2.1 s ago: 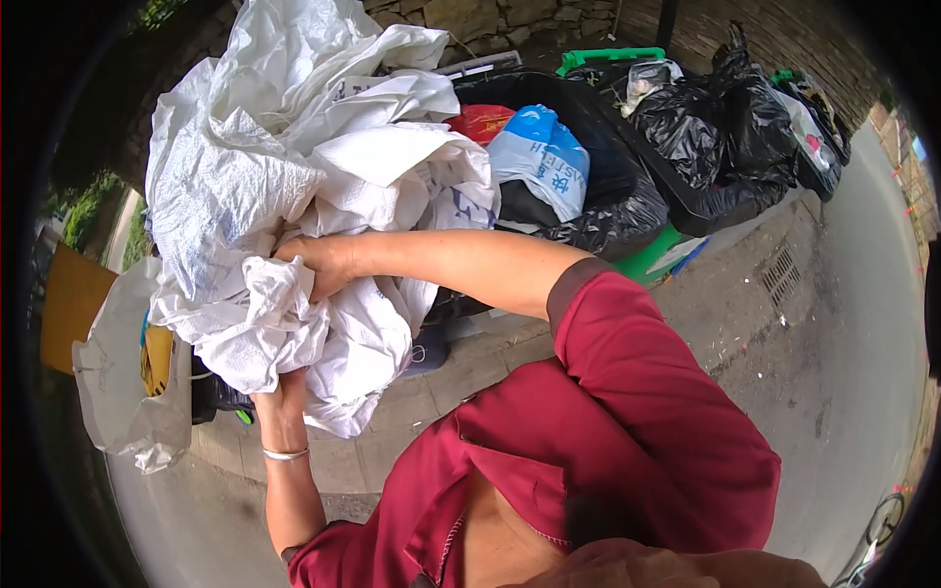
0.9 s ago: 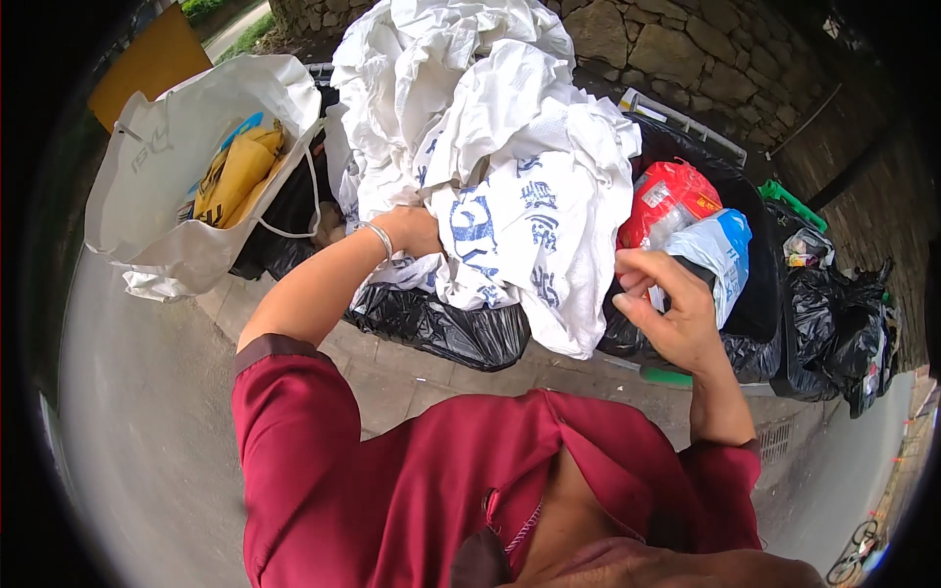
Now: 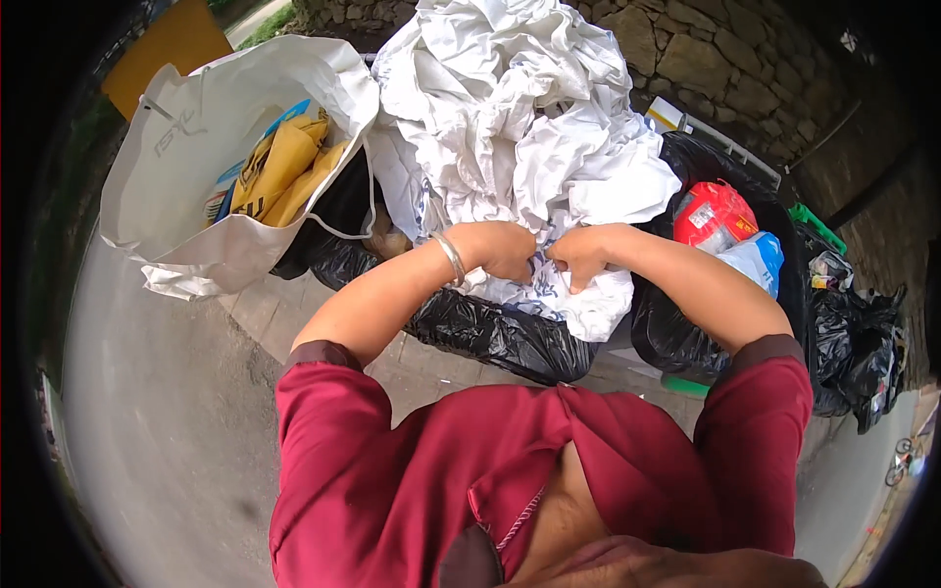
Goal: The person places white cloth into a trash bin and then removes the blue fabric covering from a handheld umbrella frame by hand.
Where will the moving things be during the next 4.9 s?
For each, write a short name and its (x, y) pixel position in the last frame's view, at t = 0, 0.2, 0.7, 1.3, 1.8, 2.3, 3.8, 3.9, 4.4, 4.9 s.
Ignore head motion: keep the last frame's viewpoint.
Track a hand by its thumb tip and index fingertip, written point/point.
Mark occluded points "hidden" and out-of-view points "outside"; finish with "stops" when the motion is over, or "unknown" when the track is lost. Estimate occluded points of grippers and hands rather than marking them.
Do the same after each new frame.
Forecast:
white cloth bundle with blue print: (515, 154) (527, 144) (505, 157) (520, 213) (511, 213) (505, 202) (509, 226) (504, 222) (539, 203) (539, 203)
left hand: (526, 284)/(520, 269) (512, 190)/(497, 167) (464, 30)/(435, 9) (494, 311)/(507, 286) (506, 312)/(515, 296) (464, 283)/(474, 253) (480, 236)/(483, 215) (472, 228)/(482, 203) (459, 211)/(459, 171) (394, 388)/(395, 370)
right hand: (578, 293)/(562, 270) (535, 295)/(523, 287) (499, 292)/(488, 284) (587, 336)/(579, 321) (602, 281)/(618, 221) (539, 288)/(529, 273) (616, 408)/(627, 379) (610, 438)/(617, 421) (587, 500)/(596, 488) (577, 499)/(582, 490)

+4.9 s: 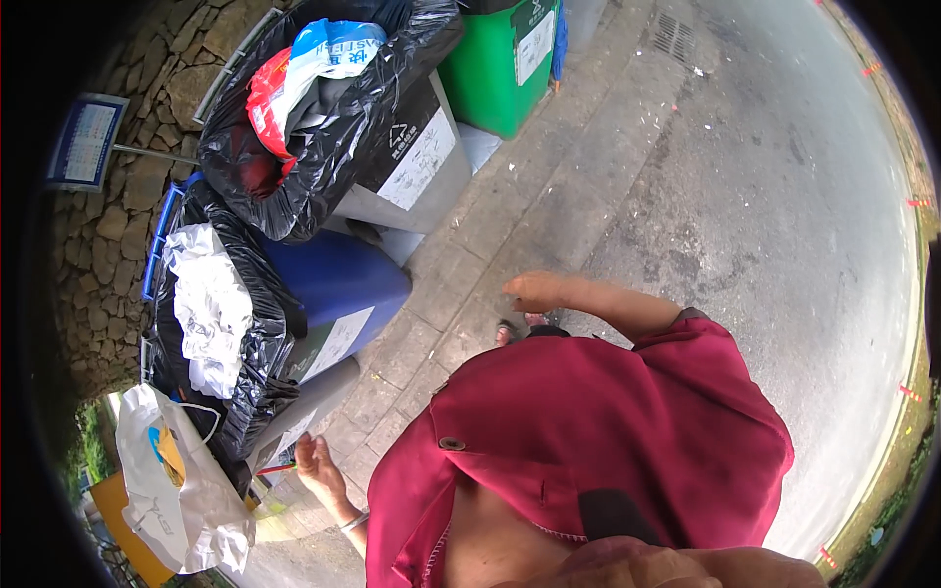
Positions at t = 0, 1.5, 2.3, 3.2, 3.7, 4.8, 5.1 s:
blue umbrella with wooden handle: (559, 47) (559, 47) (559, 47) (571, 46) (572, 83) outside outside
left hand: (320, 440)/(310, 433) (847, 63)/(870, 84) (601, 98)/(602, 103) (613, 90)/(608, 98) (649, 7)/(645, 1) outside outside
right hand: (516, 308)/(514, 296) (748, 202)/(745, 197) (690, 23)/(682, 17) outside outside outside outside

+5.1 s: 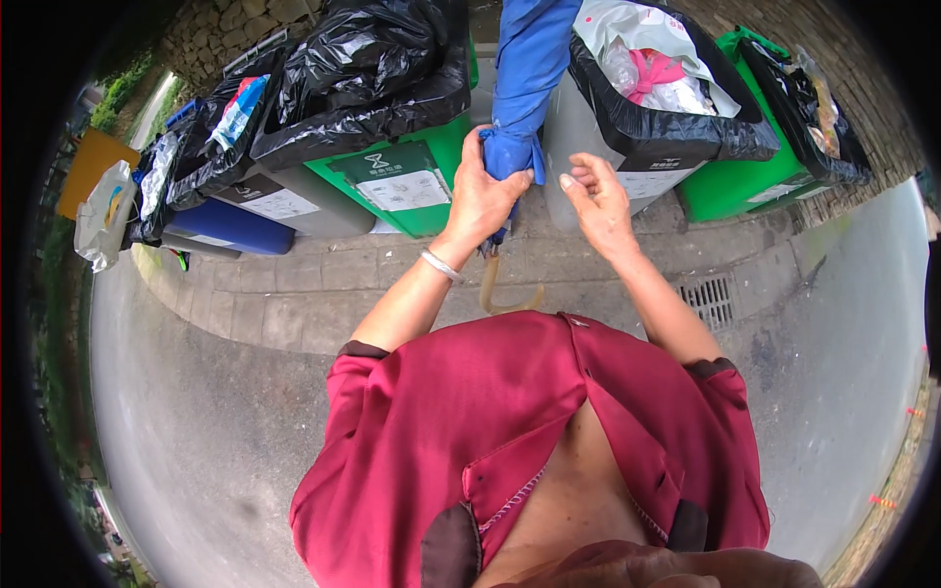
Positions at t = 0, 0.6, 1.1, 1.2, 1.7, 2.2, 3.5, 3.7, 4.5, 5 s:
blue umbrella with wooden handle: (518, 115) (622, 114) (625, 114) (606, 106) (588, 100) (593, 97) (556, 72) (466, 51) (355, 83) (360, 118)
left hand: (529, 176)/(493, 132) (541, 170)/(525, 109) (562, 174)/(544, 121) (560, 185)/(546, 148) (554, 182)/(534, 154) (564, 179)/(543, 152) (555, 133)/(521, 99) (510, 91)/(484, 74) (361, 114)/(387, 89) (351, 84)/(348, 68)
right hand: (561, 179)/(568, 163) (564, 170)/(570, 170) (611, 128)/(604, 115) (604, 132)/(602, 119) (584, 144)/(590, 145) (597, 140)/(602, 137) (641, 133)/(642, 129) (611, 170)/(611, 149) (535, 244)/(556, 238) (556, 236)/(577, 234)

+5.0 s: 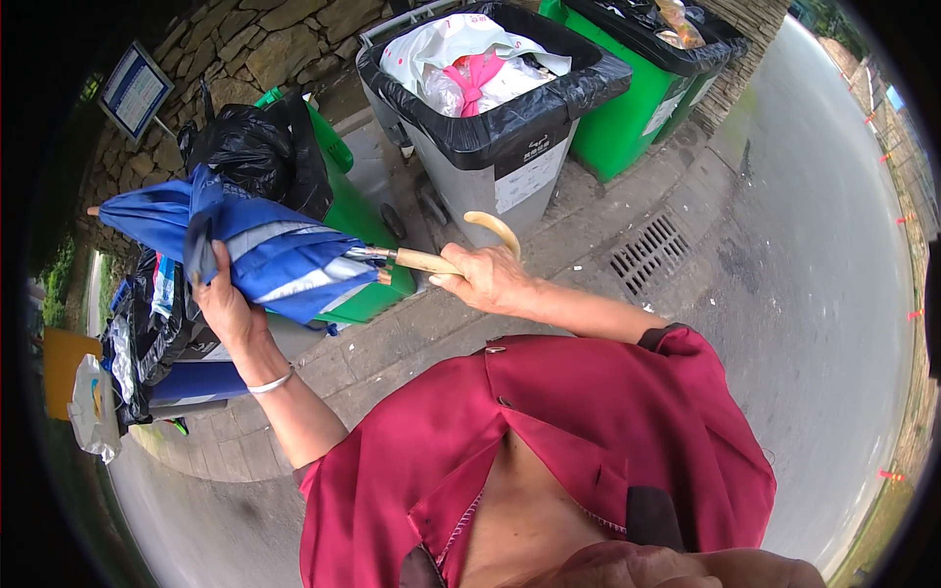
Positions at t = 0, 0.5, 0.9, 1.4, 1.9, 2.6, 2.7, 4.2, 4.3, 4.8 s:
blue umbrella with wooden handle: (257, 247) (281, 207) (275, 205) (238, 212) (225, 237) (166, 276) (164, 278) (126, 466) (132, 485) (141, 526)
left hand: (218, 241)/(214, 226) (280, 257)/(269, 237) (352, 247)/(265, 237) (366, 229)/(288, 202) (174, 274)/(158, 274) unknown
right hand: (438, 279)/(458, 267) (459, 273)/(476, 267) (456, 270)/(482, 273) (416, 257)/(446, 255) (404, 248)/(435, 244) (328, 215)/(349, 219) (326, 212)/(347, 217) (390, 321)/(397, 303) (409, 322)/(407, 300) (376, 321)/(364, 299)

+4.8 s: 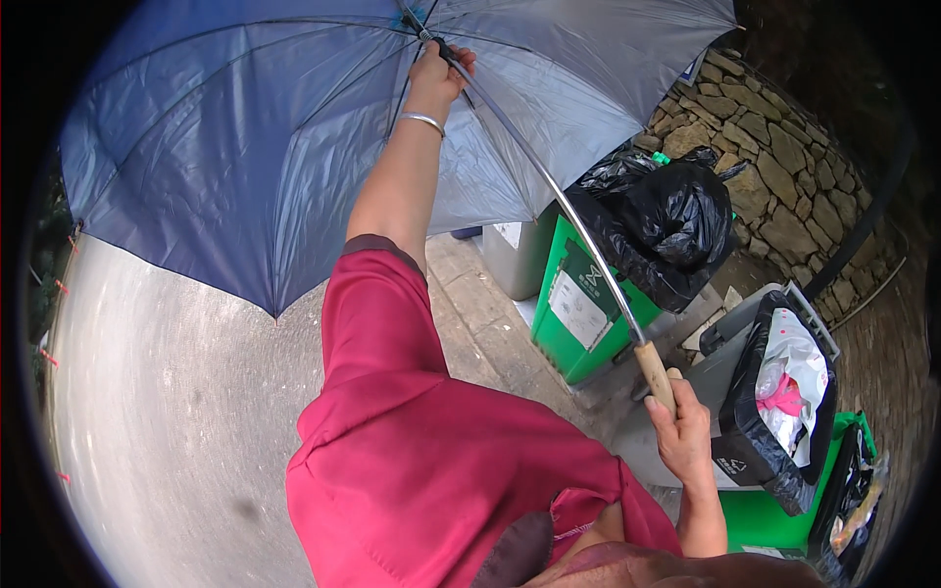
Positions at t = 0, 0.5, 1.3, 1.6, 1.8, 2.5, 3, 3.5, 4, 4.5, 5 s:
blue umbrella with wooden handle: (397, 110) (408, 80) (475, 66) (539, 65) (617, 80) (648, 129) (607, 149) (602, 156) (615, 145) stops
left hand: (430, 43)/(458, 47) (474, 13)/(490, 16) (515, 14)/(524, 18) (613, 57)/(624, 71) (682, 99)/(689, 113) (675, 157)/(680, 167) (626, 197)/(624, 192) (627, 161)/(642, 142) (621, 157)/(634, 147) (643, 164)/(658, 156) (652, 162)/(660, 157)
right hand: (652, 401)/(664, 388) (659, 341)/(671, 329) (644, 290)/(652, 285) (665, 234)/(673, 237) (693, 199)/(698, 216) (700, 227)/(690, 234) (661, 236)/(660, 234) (652, 241)/(660, 232) (658, 176)/(666, 169) (665, 174)/(669, 178) (675, 175)/(675, 181)

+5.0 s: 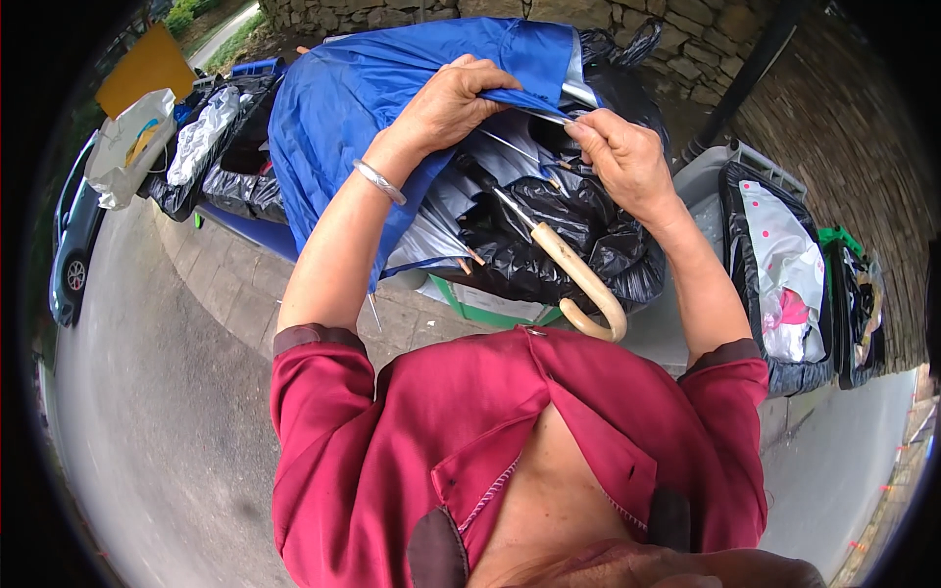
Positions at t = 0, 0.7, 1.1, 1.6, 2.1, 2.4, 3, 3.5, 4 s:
blue umbrella with wooden handle: (426, 132) (415, 129) (396, 128) (339, 159) (326, 171) (329, 162) (296, 195) (321, 212) (356, 188)
left hand: (505, 107)/(515, 90) (512, 70)/(510, 58) (485, 20)/(485, 9) (440, 18)/outside (453, 2)/(451, 2) outside unknown
right hand: (573, 129)/(574, 133) (576, 110)/(566, 112) (508, 43)/(503, 31) (472, 1)/outside (457, 25)/(441, 22) (454, 22)/(426, 22) (438, 86)/(407, 88) (407, 145)/(396, 136) (380, 160)/(365, 136)

